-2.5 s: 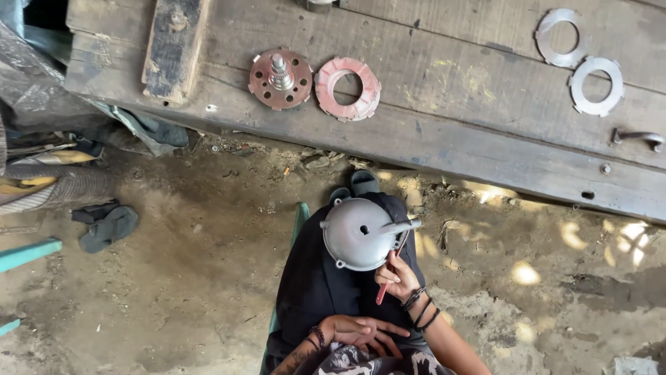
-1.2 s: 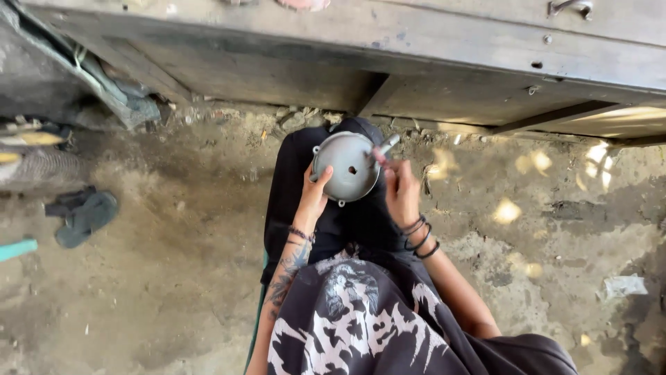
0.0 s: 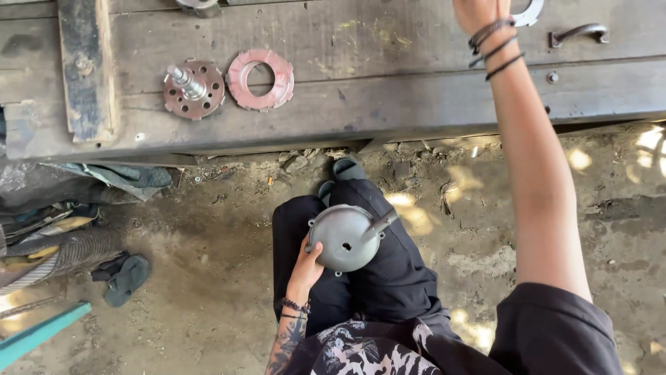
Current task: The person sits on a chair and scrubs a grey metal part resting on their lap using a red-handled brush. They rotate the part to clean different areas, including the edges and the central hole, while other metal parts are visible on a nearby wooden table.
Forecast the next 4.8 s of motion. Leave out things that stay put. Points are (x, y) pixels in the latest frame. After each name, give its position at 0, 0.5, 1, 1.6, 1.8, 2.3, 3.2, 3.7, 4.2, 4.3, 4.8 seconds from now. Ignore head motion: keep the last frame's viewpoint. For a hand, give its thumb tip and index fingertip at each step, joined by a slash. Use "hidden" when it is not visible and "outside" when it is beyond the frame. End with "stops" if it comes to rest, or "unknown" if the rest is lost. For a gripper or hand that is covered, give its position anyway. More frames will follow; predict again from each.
grey round metal cover: (344, 239) (348, 244) (349, 241) (347, 237) (340, 235) (348, 228) (344, 236) (338, 232) (338, 231) (338, 226) (337, 232)
red-handled brush: hidden hidden (399, 16) (372, 226) (349, 255) (343, 266) (343, 259) (329, 280) (348, 243) (332, 274) (355, 245)
left hand: (318, 243)/(318, 226) (321, 246)/(319, 232) (319, 238)/(317, 228) (315, 233)/(319, 226) (313, 239)/(313, 228) (325, 234)/(318, 222) (303, 245)/(314, 233) (304, 244)/(311, 228) (307, 236)/(315, 223) (307, 237)/(314, 223) (313, 240)/(309, 225)

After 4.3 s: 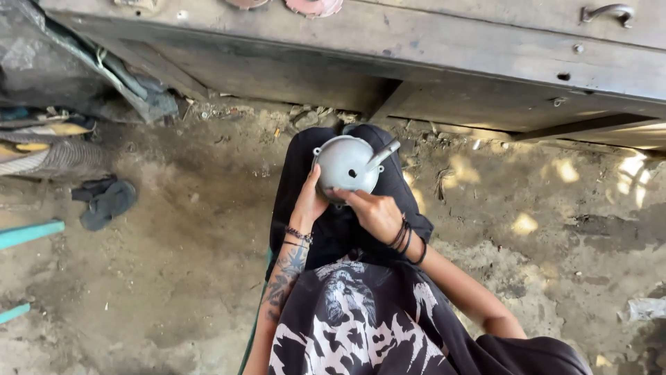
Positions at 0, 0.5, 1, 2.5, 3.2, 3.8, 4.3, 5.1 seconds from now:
grey round metal cover: (348, 167) (344, 173) (345, 175) (352, 174) (349, 176) (357, 174) (349, 176) (348, 185)
red-handled brush: (341, 194) (368, 171) (372, 156) (359, 167) (363, 157) (363, 172) (367, 172) (371, 140)
left hand: (322, 159)/(327, 156) (328, 162)/(321, 158) (320, 162)/(322, 158) (332, 156)/(336, 155) (324, 160)/(336, 155) (331, 161)/(347, 160) (317, 163)/(326, 165) (349, 197)/(335, 173)
right hand: (353, 196)/(343, 197) (371, 179)/(360, 172) (371, 171)/(361, 158) (370, 170)/(359, 163) (370, 165)/(365, 159) (368, 185)/(355, 178) (373, 178)/(361, 169) (337, 164)/(336, 169)

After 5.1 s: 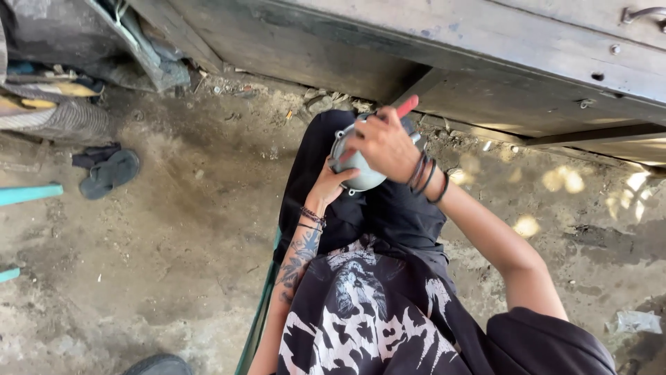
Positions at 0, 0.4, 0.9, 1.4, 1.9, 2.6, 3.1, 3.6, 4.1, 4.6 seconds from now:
grey round metal cover: (360, 165) (361, 162) (357, 157) (357, 150) (359, 146) (358, 150) (358, 149) (361, 144) (360, 144) (348, 150)
red-handled brush: (393, 116) (389, 92) (403, 117) (389, 129) (372, 144) (373, 129) (382, 133) (353, 162) (350, 167) (377, 135)
left hand: (361, 176)/(348, 152) (365, 172)/(349, 143) (358, 167)/(345, 144) (346, 145)/(333, 138) (350, 131)/(339, 131) (350, 136)/(337, 135) (353, 140)/(339, 139) (354, 132)/(335, 138) (355, 131)/(332, 135) (339, 143)/(322, 143)
right hand: (357, 138)/(355, 143) (351, 129)/(350, 131) (362, 131)/(362, 128) (398, 137)/(386, 123) (376, 152)/(371, 134) (371, 140)/(378, 123) (377, 143)/(384, 128) (357, 166)/(363, 158) (353, 165)/(358, 162) (366, 143)/(375, 144)

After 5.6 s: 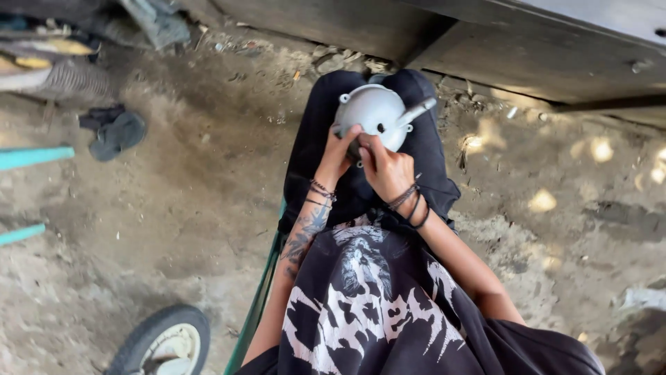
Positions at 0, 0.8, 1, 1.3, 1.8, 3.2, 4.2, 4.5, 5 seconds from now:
red-handled brush: (362, 144) (361, 131) (356, 142) (362, 178) (359, 177) (352, 176) (358, 179) stops
left hand: (362, 119)/(344, 113) (367, 126)/(349, 119) (368, 137)/(352, 124) (365, 138)/(353, 129) (366, 142)/(350, 129) (362, 141)/(344, 127) (367, 141)/(350, 125) stops
right hand: (364, 147)/(366, 139) (368, 136)/(359, 121) (367, 147)/(354, 130) (365, 155)/(360, 130) (367, 158)/(363, 135) (374, 154)/(374, 137) stops

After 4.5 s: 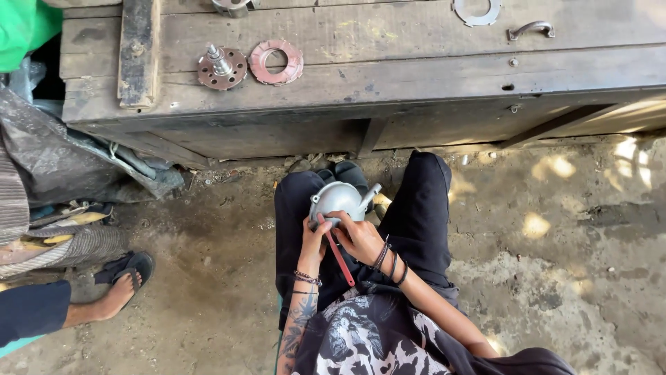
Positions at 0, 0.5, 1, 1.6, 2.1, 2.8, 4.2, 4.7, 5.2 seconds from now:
grey round metal cover: (338, 204) (339, 204) (339, 205) (337, 207) (337, 205) (338, 205) (316, 215) (321, 214) (326, 211)
red-handled brush: (338, 254) (339, 255) (340, 252) (338, 253) (338, 253) (338, 253) (306, 262) (311, 260) (315, 258)
left hand: (334, 220)/(317, 211) (336, 219)/(319, 211) (337, 219)/(319, 211) (335, 220)/(318, 212) (336, 219)/(319, 211) (336, 221)/(319, 213) (287, 232)/(294, 214) (292, 231)/(300, 213) (298, 229)/(306, 211)
right hand: (338, 233)/(327, 216) (338, 233)/(328, 218) (339, 232)/(330, 216) (337, 235)/(328, 218) (336, 234)/(328, 217) (338, 233)/(329, 217) (369, 157)/(379, 151) (367, 166)/(370, 152) (356, 148)/(350, 141)

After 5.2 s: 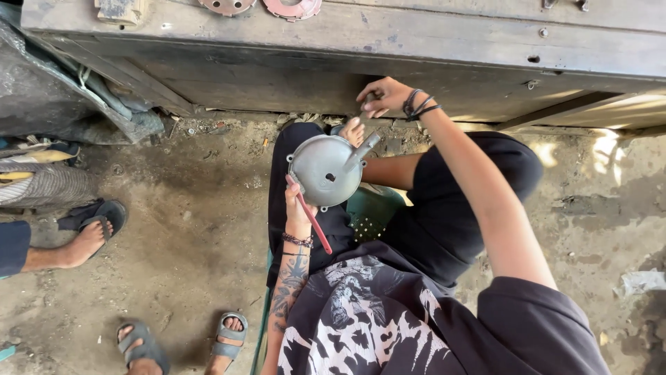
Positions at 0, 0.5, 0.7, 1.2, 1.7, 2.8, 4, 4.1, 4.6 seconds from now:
grey round metal cover: (327, 170) (338, 169) (335, 173) (332, 174) (332, 172) (354, 181) (340, 191) (351, 188) (355, 188)
red-handled brush: (311, 217) (323, 217) (320, 222) (314, 218) (314, 215) (325, 219) (309, 229) (321, 225) (326, 225)
small dark lump: (369, 100) (478, 92) hidden hidden hidden hidden hidden hidden hidden
left hand: (297, 185)/(305, 168) (310, 182)/(316, 171) (308, 187)/(313, 178) (302, 179)/(299, 165) (304, 176)/(292, 167) (326, 181)/(327, 172) (292, 202)/(299, 189) (320, 190)/(324, 175) (327, 187)/(329, 174)
right hand: (364, 106)/(358, 98) (466, 76)/(461, 84) (472, 147)/(471, 151) (467, 228)/(462, 228) (456, 214)/(449, 214) (440, 282)/(437, 279) (426, 302)/(432, 275) (424, 298)/(431, 276) (423, 281)/(424, 274)

